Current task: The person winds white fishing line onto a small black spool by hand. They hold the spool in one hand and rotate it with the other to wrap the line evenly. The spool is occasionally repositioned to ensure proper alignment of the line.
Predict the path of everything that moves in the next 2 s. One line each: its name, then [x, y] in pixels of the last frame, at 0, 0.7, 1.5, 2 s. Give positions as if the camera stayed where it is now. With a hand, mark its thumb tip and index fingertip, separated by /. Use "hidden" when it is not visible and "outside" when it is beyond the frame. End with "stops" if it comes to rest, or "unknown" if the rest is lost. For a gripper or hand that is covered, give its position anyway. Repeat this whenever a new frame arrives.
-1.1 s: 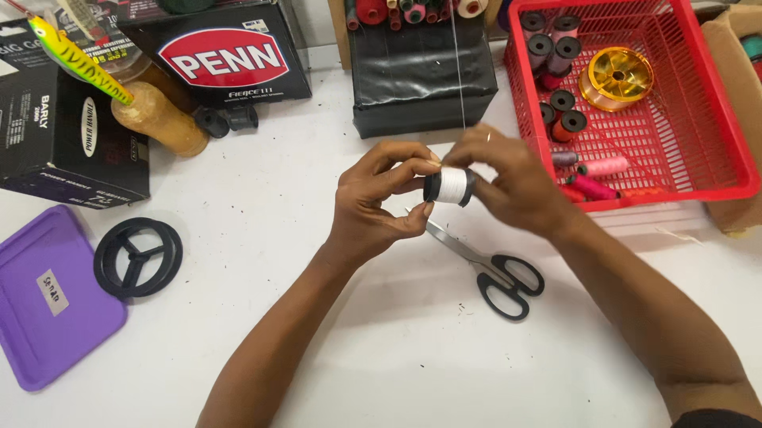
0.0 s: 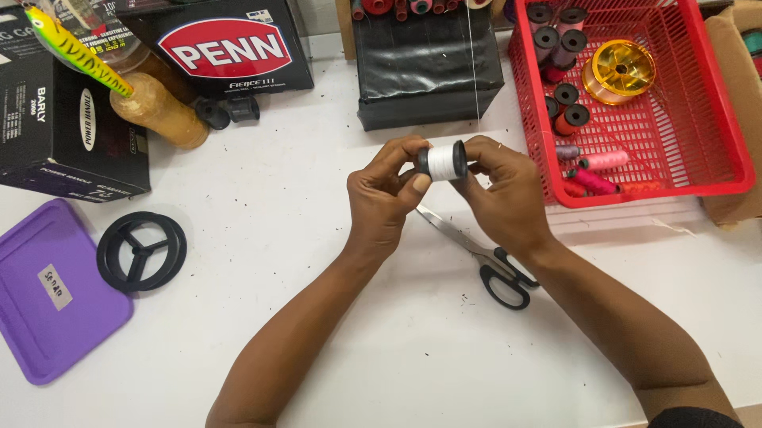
small black spool with white line: [443, 162] [461, 173] [453, 162] [465, 173]
left hand: [431, 174]/[426, 145] [444, 183]/[443, 153] [440, 176]/[431, 144] [452, 188]/[449, 159]
right hand: [444, 164]/[442, 160] [440, 124]/[447, 125] [444, 185]/[445, 180] [451, 150]/[453, 154]

